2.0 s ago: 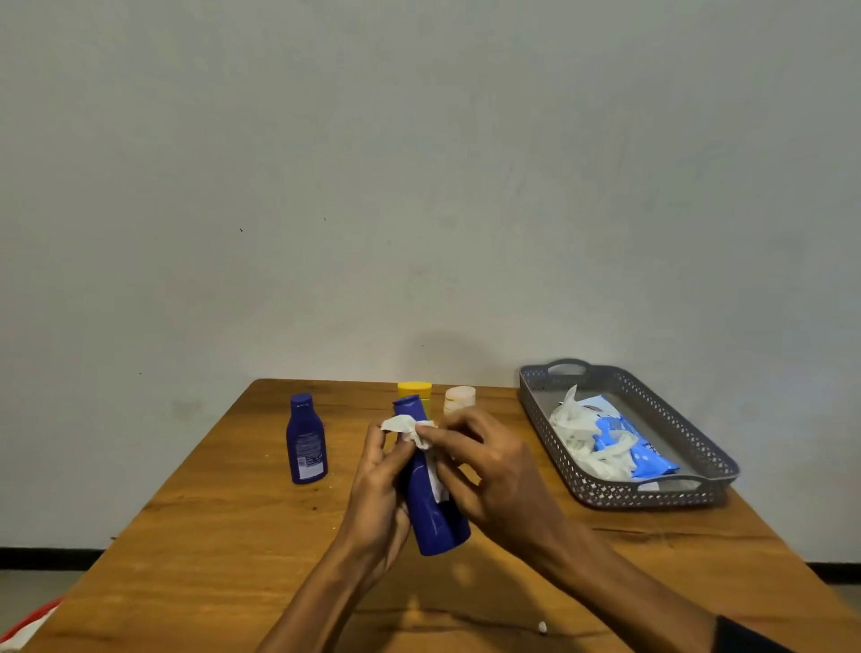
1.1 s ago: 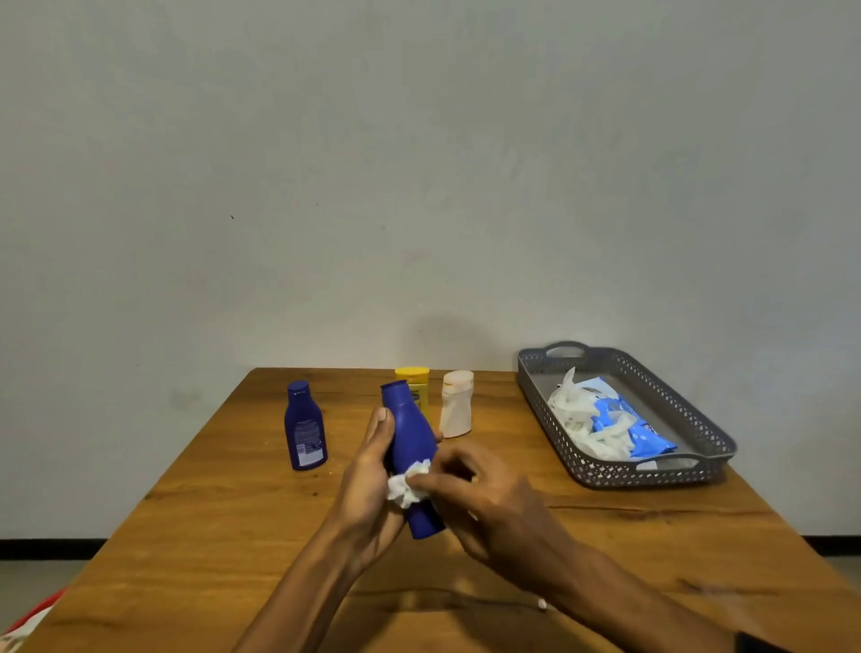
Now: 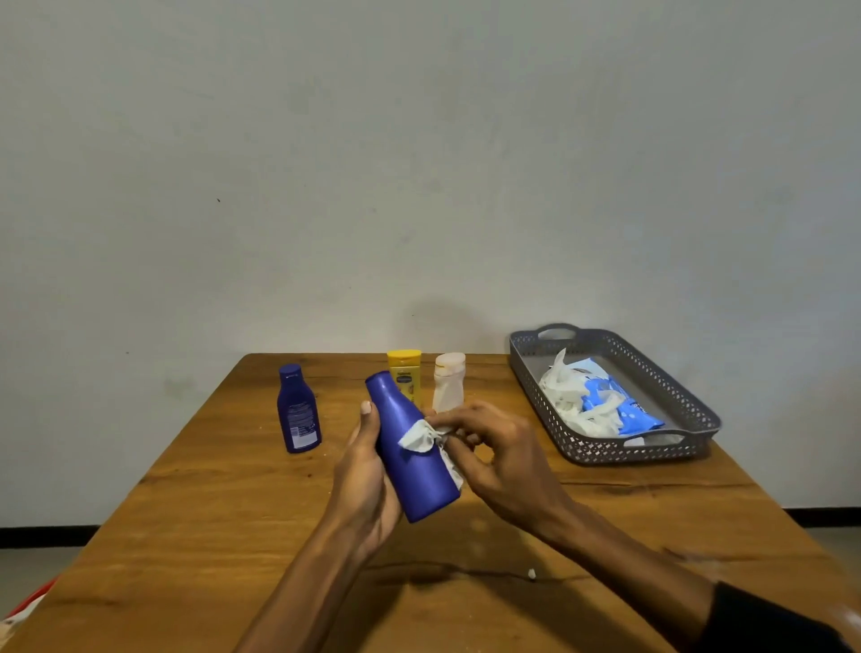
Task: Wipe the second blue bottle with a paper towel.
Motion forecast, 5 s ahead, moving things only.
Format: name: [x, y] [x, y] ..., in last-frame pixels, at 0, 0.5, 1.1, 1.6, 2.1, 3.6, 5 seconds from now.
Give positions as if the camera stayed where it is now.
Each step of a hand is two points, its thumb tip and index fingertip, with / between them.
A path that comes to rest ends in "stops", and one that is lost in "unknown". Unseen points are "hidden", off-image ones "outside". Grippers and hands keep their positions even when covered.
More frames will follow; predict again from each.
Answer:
blue bottle: [410, 451] [402, 457] [424, 471] [422, 474] [427, 465] [415, 451] [373, 388]
white paper towel: [425, 439] [413, 443] [414, 386] [410, 420] [408, 388] [421, 420] [451, 399]
left hand: [371, 403]/[413, 406] [398, 397]/[418, 385] [413, 409]/[443, 398] [435, 425]/[441, 392] [408, 407]/[449, 407] [389, 392]/[434, 396] [336, 358]/[351, 352]
right hand: [446, 436]/[429, 416] [424, 437]/[407, 409] [434, 392]/[422, 363] [435, 435]/[413, 405] [439, 403]/[420, 374] [436, 419]/[422, 399] [454, 408]/[452, 384]

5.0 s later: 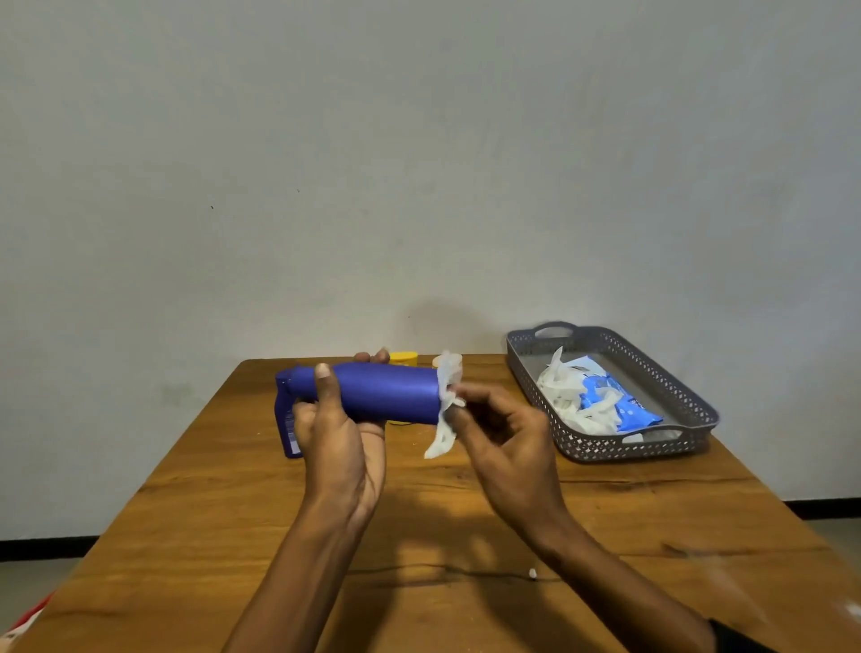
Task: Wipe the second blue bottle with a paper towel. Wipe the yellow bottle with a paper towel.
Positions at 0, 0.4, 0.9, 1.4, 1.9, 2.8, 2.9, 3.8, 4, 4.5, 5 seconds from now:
blue bottle: [369, 392] [370, 409] [359, 437] [392, 478] [383, 475] [355, 406] [358, 408] [352, 399] stops
white paper towel: [447, 401] [418, 457] [392, 466] [390, 392] [412, 424] [426, 487] [427, 489] [442, 486] [465, 480] [470, 463] [447, 397]
yellow lotion bottle: [404, 361] [404, 361] [404, 361] [404, 361] [404, 361] [404, 361] [404, 361] [404, 361] [404, 361] [425, 397] [447, 435]
left hand: [331, 362]/[346, 356] [328, 373]/[357, 368] [360, 375]/[392, 399] [443, 468]/[417, 413] [434, 477]/[414, 418] [381, 409]/[351, 374] [382, 410]/[352, 375] [414, 394]/[394, 341] [402, 363]/[415, 316] [407, 366]/[416, 350] [434, 364]/[438, 375]
right hand: [450, 410]/[447, 386] [422, 457]/[424, 444] [399, 463]/[387, 455] [404, 378]/[391, 368] [424, 413]/[409, 412] [433, 479]/[421, 475] [433, 479]/[421, 476] [447, 478]/[438, 474] [468, 472]/[459, 469] [473, 456]/[465, 450] [462, 397]/[453, 384]

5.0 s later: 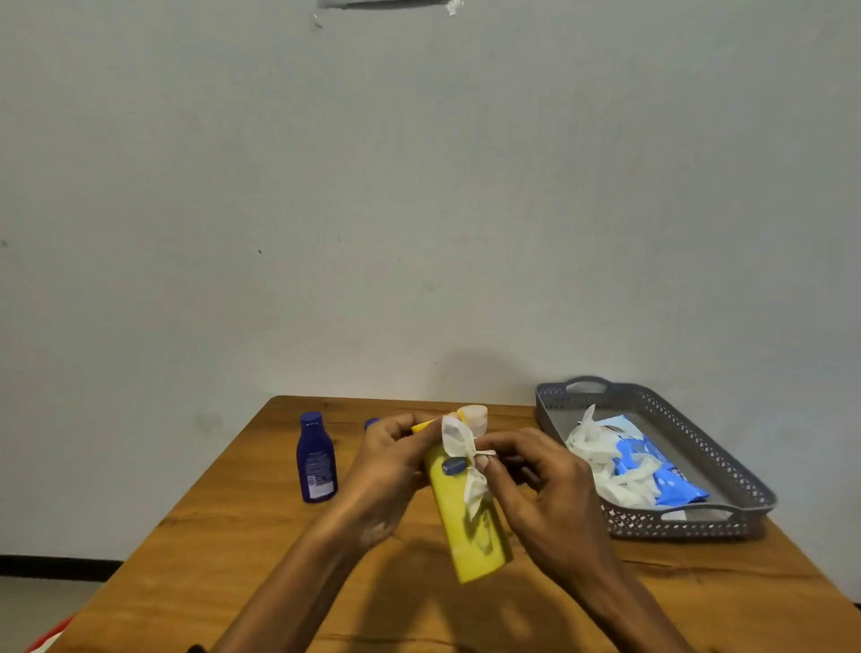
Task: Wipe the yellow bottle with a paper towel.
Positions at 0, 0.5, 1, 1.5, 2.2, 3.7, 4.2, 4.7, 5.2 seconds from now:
white paper towel: [467, 458] [440, 504] [450, 493] [447, 469] [437, 578] [416, 490] [424, 491] [407, 535] [417, 606]
yellow lotion bottle: [463, 502] [459, 476] [471, 542] [464, 514] [421, 489] [436, 571] [437, 572] [423, 573] [393, 550]
left hand: [455, 422]/[459, 432] [437, 404]/[482, 420] [434, 412]/[495, 433] [405, 408]/[454, 407] [372, 401]/[415, 401] [393, 443]/[473, 474] [394, 439]/[478, 457] [379, 440]/[459, 440] [357, 428]/[421, 437]
right hand: [482, 459]/[473, 444] [438, 500]/[424, 471] [454, 469]/[440, 439] [470, 483]/[449, 451] [461, 592]/[436, 559] [439, 497]/[417, 466] [451, 500]/[417, 464] [426, 536]/[407, 507] [439, 593]/[414, 567]

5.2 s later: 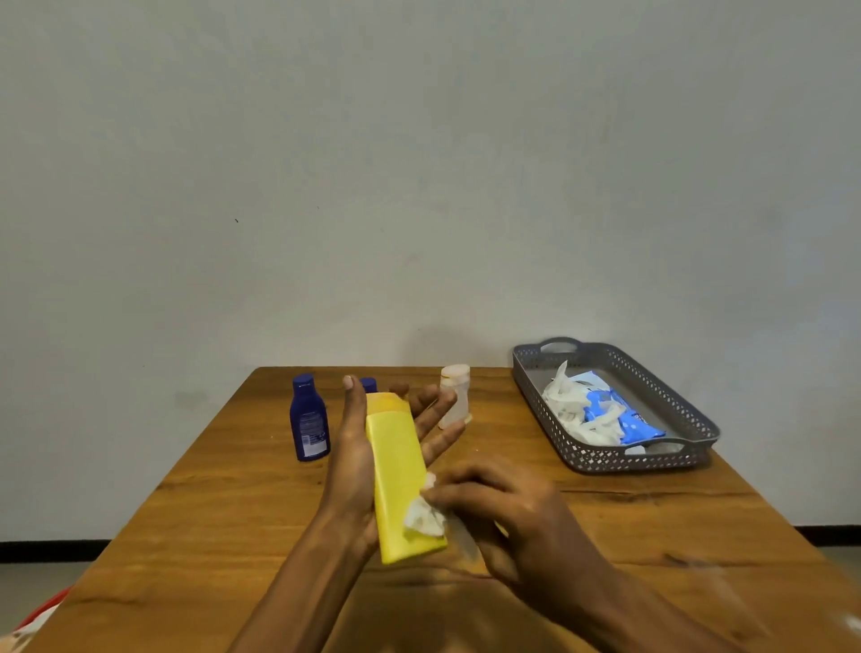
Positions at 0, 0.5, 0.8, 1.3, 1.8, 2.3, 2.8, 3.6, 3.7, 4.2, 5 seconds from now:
white paper towel: [426, 513] [436, 521] [413, 535] [417, 523] [435, 515] [432, 516] [415, 446] [401, 474] [413, 456] [408, 430] [409, 537]
yellow lotion bottle: [400, 477] [395, 469] [393, 466] [399, 468] [395, 465] [400, 466] [430, 502] [414, 491] [425, 496] [435, 505] [393, 464]
left hand: [361, 374]/[418, 382] [351, 373]/[407, 380] [338, 390]/[386, 401] [341, 403]/[383, 412] [327, 404]/[379, 406] [369, 384]/[413, 420] [400, 409]/[448, 425] [368, 397]/[434, 381] [375, 402]/[438, 385] [420, 416]/[452, 389] [339, 384]/[411, 385]
right hand: [446, 499]/[420, 486] [449, 511]/[427, 496] [436, 520]/[414, 507] [447, 513]/[428, 494] [462, 507]/[442, 488] [450, 506]/[428, 481] [450, 450]/[426, 413] [421, 502]/[405, 473] [436, 470]/[423, 446] [434, 446]/[418, 417] [445, 518]/[416, 507]

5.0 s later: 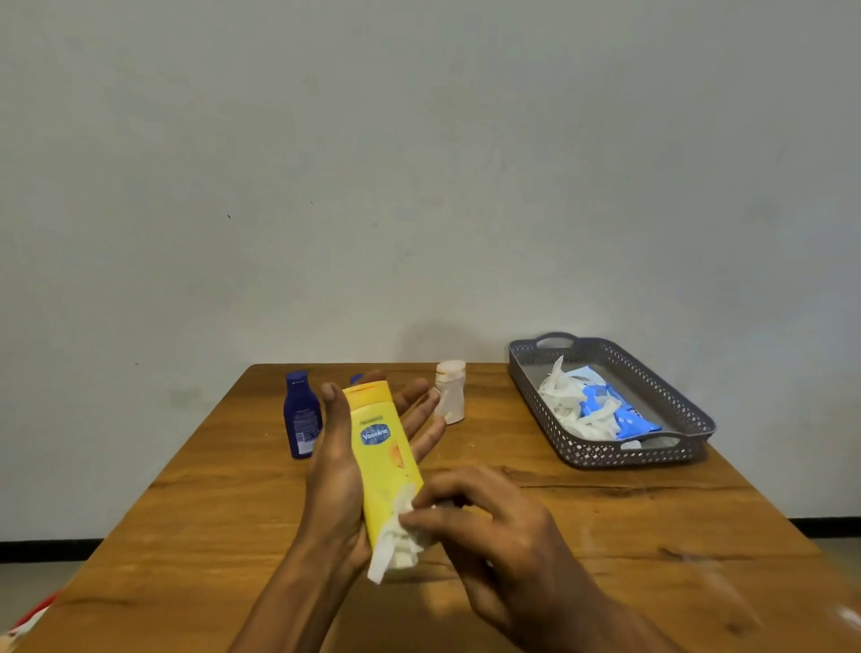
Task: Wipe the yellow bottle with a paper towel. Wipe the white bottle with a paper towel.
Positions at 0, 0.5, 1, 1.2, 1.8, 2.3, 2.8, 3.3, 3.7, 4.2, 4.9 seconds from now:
white paper towel: [400, 536] [399, 477] [435, 472] [417, 489] [406, 553] [467, 488] [477, 486] [480, 483] [483, 479] [513, 472] [556, 390]
yellow lotion bottle: [385, 462] [383, 473] [374, 455] [372, 447] [372, 441] [411, 430] [424, 422] stops
white bottle: [451, 390] [451, 390] [451, 390] [451, 390] [451, 390] [451, 390] [451, 390] [451, 390] [451, 390] [456, 397] [528, 378]
left hand: [329, 381]/[403, 382] [323, 391]/[394, 393] [328, 407]/[331, 403] [313, 413]/[317, 412] [313, 412]/[313, 411] [413, 403]/[404, 392] [429, 408]/[419, 386] [432, 420]/[408, 377] [468, 403]/[443, 349] [452, 378]/[457, 363] [526, 351]/[511, 353]
right hand: [436, 516]/[407, 505] [430, 473]/[408, 456] [442, 481]/[442, 453] [426, 498]/[426, 469] [415, 547]/[411, 525] [477, 496]/[470, 474] [485, 496]/[480, 476] [486, 496]/[480, 474] [490, 492]/[486, 473] [522, 486]/[519, 467] [569, 399]/[566, 380]

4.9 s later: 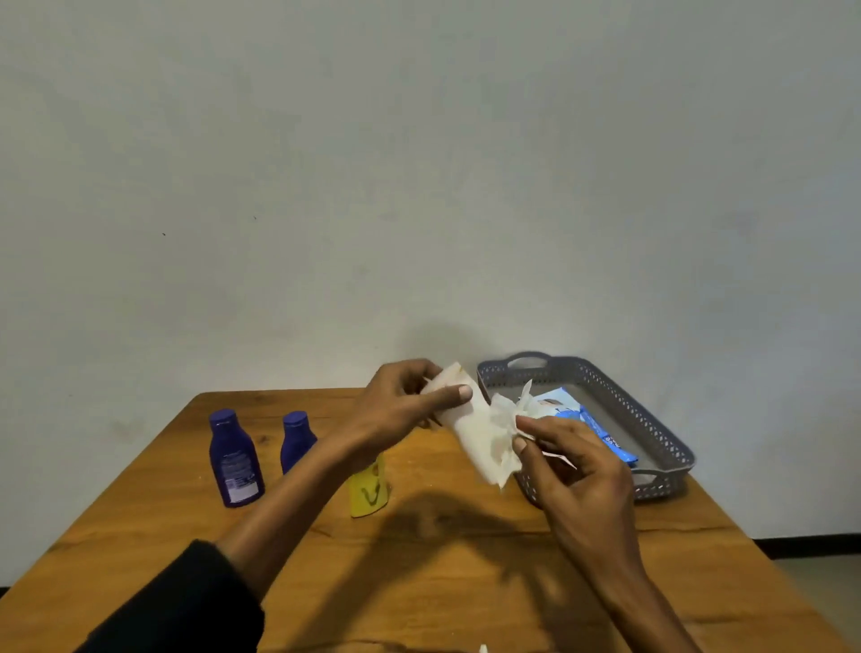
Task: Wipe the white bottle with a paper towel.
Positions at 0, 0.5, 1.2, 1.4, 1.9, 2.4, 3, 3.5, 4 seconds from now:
white paper towel: [507, 434] [447, 544] [411, 601] [415, 572] [377, 561] [356, 543] [338, 528] [373, 491] [345, 549]
white bottle: [472, 423] [447, 565] [423, 615] [434, 639] [394, 602] [372, 585] [363, 569] [353, 588] [328, 599]
left hand: [470, 389]/[458, 388] [437, 466]/[455, 473] [388, 506]/[446, 516] [397, 521]/[457, 538] [345, 497]/[404, 496] [317, 483]/[399, 499] [338, 477]/[392, 485] [415, 572]/[383, 435] [414, 582]/[348, 416]
right hand: [522, 445]/[517, 422] [468, 571]/[447, 533] [424, 635]/[400, 606] [439, 585]/[417, 546] [401, 574]/[388, 531] [401, 547]/[374, 509] [375, 538]/[354, 502] [409, 496]/[367, 461] [403, 547]/[335, 501]

